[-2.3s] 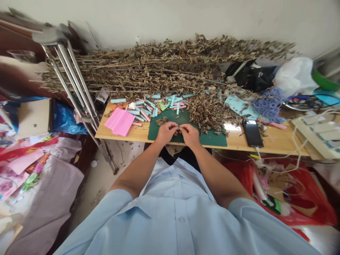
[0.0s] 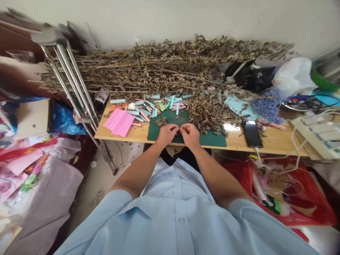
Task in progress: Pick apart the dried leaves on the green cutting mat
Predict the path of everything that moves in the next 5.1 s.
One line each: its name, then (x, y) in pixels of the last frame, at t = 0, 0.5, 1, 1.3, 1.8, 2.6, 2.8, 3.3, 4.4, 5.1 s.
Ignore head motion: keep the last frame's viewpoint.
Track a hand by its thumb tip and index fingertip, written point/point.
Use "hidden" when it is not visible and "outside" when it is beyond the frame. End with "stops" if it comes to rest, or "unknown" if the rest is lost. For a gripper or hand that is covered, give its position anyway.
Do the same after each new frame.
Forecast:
left hand: (178, 129)/(180, 128) (177, 128)/(179, 131) (175, 128)/(178, 127) (175, 128)/(177, 126) (171, 126)/(173, 121) (172, 124)/(177, 117) (173, 123)/(176, 114) (177, 128)/(179, 118) stops

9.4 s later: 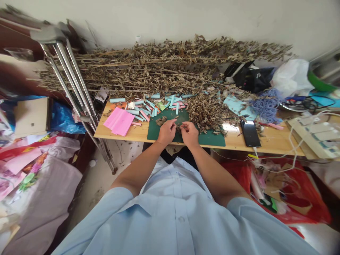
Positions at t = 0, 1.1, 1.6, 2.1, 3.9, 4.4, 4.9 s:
left hand: (175, 126)/(177, 120) (172, 124)/(173, 118) (177, 126)/(177, 120) (178, 126)/(180, 125) stops
right hand: (182, 127)/(182, 123) (178, 120)/(175, 117) (180, 119)/(179, 119) (181, 125)/(181, 126) (183, 124)/(182, 127) (183, 124)/(181, 126) (182, 124)/(179, 128)

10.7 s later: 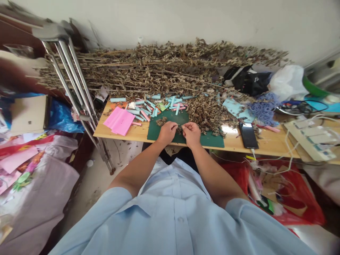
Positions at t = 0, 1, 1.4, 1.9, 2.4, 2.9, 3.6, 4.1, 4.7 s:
left hand: (176, 126)/(178, 127) (177, 129)/(179, 130) (176, 127)/(178, 127) (176, 126)/(178, 127) (175, 125)/(175, 127) (174, 126)/(177, 124) (176, 128)/(178, 120) (175, 126)/(177, 120) (169, 122)/(171, 119)
right hand: (182, 126)/(186, 126) (181, 129)/(182, 127) (183, 126)/(185, 126) (180, 127)/(182, 125) (182, 125)/(183, 124) (181, 125)/(183, 125) (181, 125)/(181, 124) (184, 124)/(184, 123) (173, 130)/(174, 125)

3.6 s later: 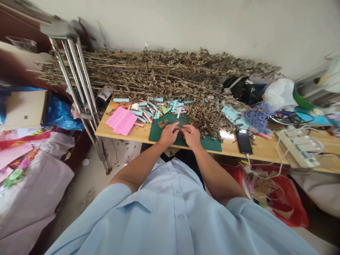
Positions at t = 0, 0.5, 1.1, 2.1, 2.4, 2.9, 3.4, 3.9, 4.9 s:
left hand: (177, 131)/(179, 123) (176, 129)/(179, 124) (171, 125)/(172, 122) (172, 126)/(175, 123) (171, 128)/(174, 125) (172, 129)/(175, 126) (173, 124)/(175, 124) (172, 119)/(175, 122) (170, 117)/(176, 121)
right hand: (182, 129)/(182, 127) (185, 128)/(185, 126) (174, 132)/(175, 128) (181, 126)/(179, 126) (176, 129)/(174, 127) (179, 133)/(175, 133) (183, 125)/(180, 124) (184, 127)/(179, 127) (182, 128)/(177, 128)

